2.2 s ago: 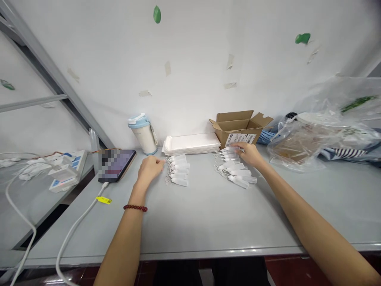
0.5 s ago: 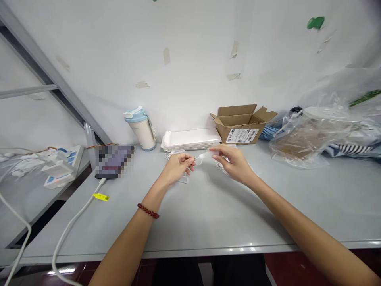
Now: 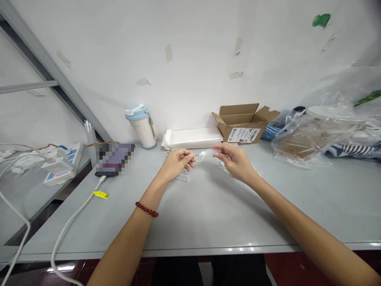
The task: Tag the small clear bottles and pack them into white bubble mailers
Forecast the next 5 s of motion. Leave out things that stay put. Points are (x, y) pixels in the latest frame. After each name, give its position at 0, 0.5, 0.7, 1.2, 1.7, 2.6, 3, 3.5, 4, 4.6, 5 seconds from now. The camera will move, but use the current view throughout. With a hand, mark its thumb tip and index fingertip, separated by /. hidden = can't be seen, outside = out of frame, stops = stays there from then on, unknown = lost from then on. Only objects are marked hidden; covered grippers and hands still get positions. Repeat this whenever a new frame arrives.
small clear bottle with white cap: (208, 153) (207, 152) (207, 152) (208, 151) (209, 151) (208, 152) (206, 157) (205, 156) (187, 145) (178, 148) (179, 150)
left hand: (197, 154)/(195, 159) (196, 155)/(195, 160) (197, 155)/(195, 161) (198, 155)/(195, 160) (198, 155)/(197, 160) (198, 156)/(197, 162) (197, 161)/(197, 165) (199, 156)/(197, 162) (179, 145)/(178, 149) (169, 145)/(170, 148) (165, 146)/(167, 146)
right hand: (215, 153)/(211, 150) (216, 153)/(211, 149) (216, 153)/(210, 151) (217, 152)/(212, 148) (218, 152)/(212, 148) (218, 153)/(212, 150) (216, 156)/(208, 155) (216, 155)/(208, 153) (216, 154)/(213, 145) (239, 143)/(233, 140) (238, 146)/(231, 145)

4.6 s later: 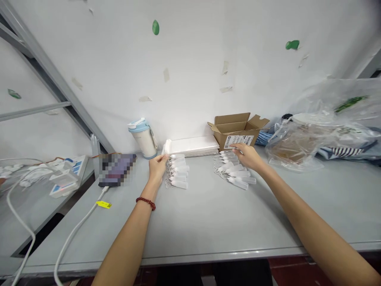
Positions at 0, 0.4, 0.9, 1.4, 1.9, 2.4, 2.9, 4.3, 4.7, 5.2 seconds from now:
small clear bottle with white cap: (229, 153) (229, 153) (231, 154) (230, 153) (231, 153) (211, 155) (206, 157) stops
left hand: (169, 154)/(169, 157) (165, 156)/(167, 156) (177, 158)/(180, 157) (179, 158)/(182, 156) (186, 161)/(189, 160) (197, 160)/(198, 164) (194, 158)/(198, 162) (195, 162)/(198, 166) stops
right hand: (234, 149)/(228, 147) (234, 152)/(227, 152) (235, 157)/(231, 158) (232, 160)/(232, 159) (235, 150)/(236, 151) (218, 153)/(216, 152) (213, 157)/(213, 154) stops

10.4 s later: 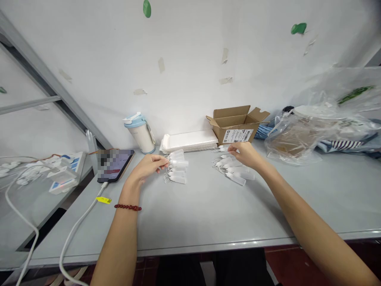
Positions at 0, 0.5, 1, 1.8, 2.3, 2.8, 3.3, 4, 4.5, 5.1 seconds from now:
small clear bottle with white cap: (229, 156) (229, 156) (229, 158) (212, 157) (208, 162) (208, 164) (206, 165) (193, 167) (182, 170) (184, 171)
small clear bottle with white cap: (178, 179) (178, 179) (178, 179) (178, 179) (178, 179) (178, 179) (178, 179) (178, 179) (178, 179) (176, 189)
small clear bottle with white cap: (177, 174) (177, 174) (177, 174) (177, 174) (177, 174) (177, 174) (177, 174) (177, 174) (177, 174) (182, 184)
left hand: (171, 161)/(169, 166) (169, 167)/(168, 171) (168, 156)/(168, 153) (196, 161)/(197, 159) (197, 158)/(196, 164) (197, 160)/(196, 166) (197, 163)/(197, 168) (182, 171)/(180, 175) (168, 173)/(167, 176) (178, 182)/(174, 184)
right hand: (233, 151)/(228, 154) (234, 153)/(228, 156) (223, 162)/(222, 162) (211, 156)/(207, 156) (207, 159)/(204, 162) (207, 160)/(203, 164) (206, 161)/(202, 165) (201, 169)/(198, 166) (216, 157)/(213, 159) (190, 188)/(188, 185)

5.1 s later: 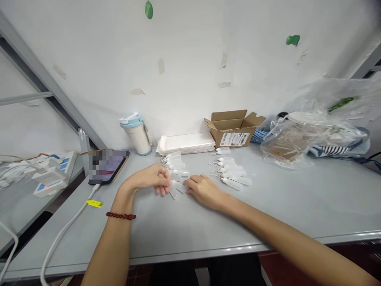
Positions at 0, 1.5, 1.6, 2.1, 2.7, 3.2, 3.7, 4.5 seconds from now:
small clear bottle with white cap: (227, 160) (227, 160) (227, 160) (227, 160) (227, 160) (227, 160) (226, 153) (213, 151)
left hand: (176, 184)/(171, 187) (170, 178)/(163, 183) (171, 178)/(165, 184) (170, 176)/(162, 181) (173, 173)/(163, 180) (175, 194)/(170, 191) (174, 163)/(169, 169) (187, 159)/(186, 156)
right hand: (187, 190)/(185, 188) (189, 180)/(183, 175) (186, 182)/(183, 177) (174, 222)/(174, 184) (180, 199)/(178, 178) (180, 200)/(185, 189) (223, 149)/(220, 149) (217, 152)/(213, 150)

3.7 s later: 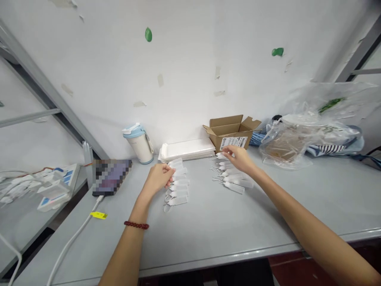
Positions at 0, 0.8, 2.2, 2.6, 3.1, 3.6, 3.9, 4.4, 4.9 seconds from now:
small clear bottle with white cap: (226, 156) (213, 155) (205, 167) (204, 166) (204, 167) (204, 167) (204, 167) (204, 166) (203, 170)
left hand: (176, 168)/(172, 175) (189, 164)/(187, 161) (194, 167)/(193, 169) (193, 167)/(192, 170) (193, 166)/(192, 169) (193, 166)/(192, 168) (193, 166)/(192, 169) (193, 165)/(192, 170) (197, 169)/(195, 173)
right hand: (223, 152)/(220, 153) (218, 156)/(213, 154) (212, 160)/(208, 168) (212, 161)/(210, 169) (212, 160)/(209, 169) (212, 160)/(209, 170) (213, 159)/(208, 167) (211, 163)/(212, 174) (209, 166)/(206, 172)

